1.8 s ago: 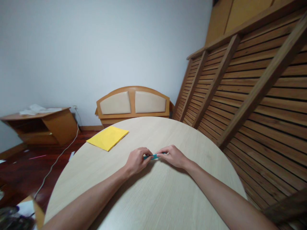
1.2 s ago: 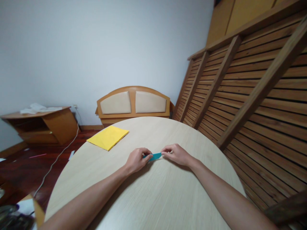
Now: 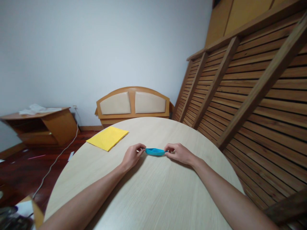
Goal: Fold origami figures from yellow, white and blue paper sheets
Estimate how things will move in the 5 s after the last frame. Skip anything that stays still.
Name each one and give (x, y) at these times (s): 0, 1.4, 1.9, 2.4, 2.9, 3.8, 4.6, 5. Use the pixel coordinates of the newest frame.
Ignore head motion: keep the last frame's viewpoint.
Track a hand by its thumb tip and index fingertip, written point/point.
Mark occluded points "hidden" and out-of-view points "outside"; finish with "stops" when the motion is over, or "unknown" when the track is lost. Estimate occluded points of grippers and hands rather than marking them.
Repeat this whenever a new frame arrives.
folded blue paper: (155, 152) (184, 126) (181, 126) (184, 129) stops
yellow paper sheet: (108, 137) (108, 137) (108, 137) (108, 137) (108, 137) (140, 145) (155, 162) (153, 160)
left hand: (145, 149)/(147, 149) (145, 151)/(145, 147) (145, 151)/(145, 147) (141, 151)/(142, 147) (123, 143)/(122, 141) (151, 159)/(152, 160) (148, 156)/(148, 148) (147, 154)/(146, 147)
right hand: (166, 154)/(164, 153) (190, 129)/(189, 131) (184, 130)/(185, 132) (152, 149)/(154, 141) unknown

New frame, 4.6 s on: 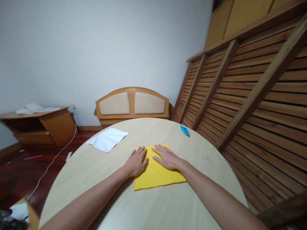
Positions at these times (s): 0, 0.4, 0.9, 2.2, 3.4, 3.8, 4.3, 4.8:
yellow paper sheet: (154, 164) (152, 162) (151, 158) (152, 151) stops
left hand: (148, 159)/(147, 150) (146, 157)/(145, 149) (147, 159)/(149, 150) (150, 165)/(152, 152) (144, 161)/(146, 157) (140, 156)/(142, 155) (137, 152)/(140, 149) (138, 150)/(137, 142)
right hand: (153, 157)/(152, 149) (148, 164)/(147, 151) (147, 162)/(148, 150) (156, 158)/(155, 148) (160, 161)/(157, 157) (165, 163)/(158, 155) (166, 151)/(164, 152) (164, 145)/(164, 146)

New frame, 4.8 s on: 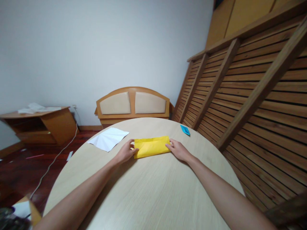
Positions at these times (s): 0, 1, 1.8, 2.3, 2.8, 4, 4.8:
yellow paper sheet: (152, 148) (152, 154) (151, 155) (149, 154) (149, 153) (150, 149) (151, 142)
left hand: (138, 149)/(137, 142) (150, 159)/(150, 149) (149, 155)/(148, 156) (146, 156)/(148, 153) (145, 156)/(148, 153) (143, 157)/(145, 158) (147, 148)/(146, 149)
right hand: (165, 144)/(165, 145) (148, 158)/(146, 149) (155, 154)/(153, 150) (156, 166)/(152, 156) (159, 165)/(154, 158) (161, 154)/(161, 157) (159, 145)/(158, 142)

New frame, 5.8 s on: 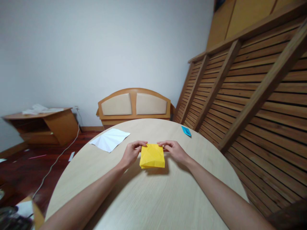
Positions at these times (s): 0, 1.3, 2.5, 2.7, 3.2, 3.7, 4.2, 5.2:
yellow paper sheet: (153, 156) (158, 165) (152, 162) (152, 161) (154, 166) (156, 152) (155, 152) (158, 153)
left hand: (143, 146)/(147, 147) (153, 153)/(150, 157) (150, 147)/(148, 151) (148, 146)/(147, 150) (152, 153)/(148, 156) (149, 147)/(147, 151) (148, 147)/(145, 150) (152, 153)/(152, 150)
right hand: (161, 146)/(158, 146) (157, 150)/(156, 150) (155, 153)/(155, 156) (157, 152)/(156, 154) (158, 154)/(158, 156) (157, 151)/(156, 148) (161, 152)/(161, 150) (161, 144)/(160, 144)

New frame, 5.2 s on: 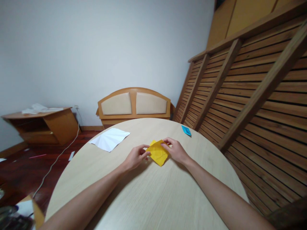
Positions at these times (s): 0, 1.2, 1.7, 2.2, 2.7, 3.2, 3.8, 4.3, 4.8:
yellow paper sheet: (158, 153) (152, 152) (150, 150) (156, 148) (156, 149) (156, 152) stops
left hand: (152, 152)/(152, 149) (147, 160)/(153, 154) (148, 157)/(150, 157) (145, 150)/(148, 149) (145, 149)/(148, 149) (143, 150)/(148, 151) (145, 149)/(148, 150) (149, 152)/(152, 152) (149, 151)/(151, 152)
right hand: (161, 144)/(160, 144) (167, 158)/(159, 157) (164, 153)/(164, 156) (163, 148)/(161, 146) (164, 148)/(163, 145) (167, 148)/(164, 149) (168, 151)/(162, 148) (157, 151)/(155, 152) (159, 151)/(157, 152)

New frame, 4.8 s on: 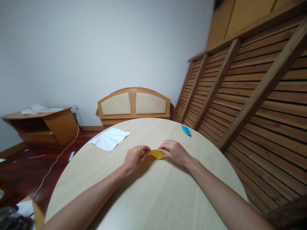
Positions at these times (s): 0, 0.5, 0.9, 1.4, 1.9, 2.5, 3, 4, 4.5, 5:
left hand: (149, 151)/(151, 152) (146, 149)/(148, 151) (148, 153)/(149, 155) (151, 158)/(150, 160) (155, 170)/(156, 165) (152, 175)/(156, 162) (149, 173)/(153, 161) (151, 174)/(149, 161) (146, 155)/(145, 154) (145, 154)/(147, 146)
right hand: (158, 151)/(157, 152) (166, 146)/(164, 147) (161, 153)/(160, 151) (160, 156)/(160, 157) (163, 156)/(160, 158) (160, 158)/(156, 155) (160, 163)/(157, 159) (157, 160)/(156, 161) (158, 157)/(158, 157) (158, 157)/(154, 156)

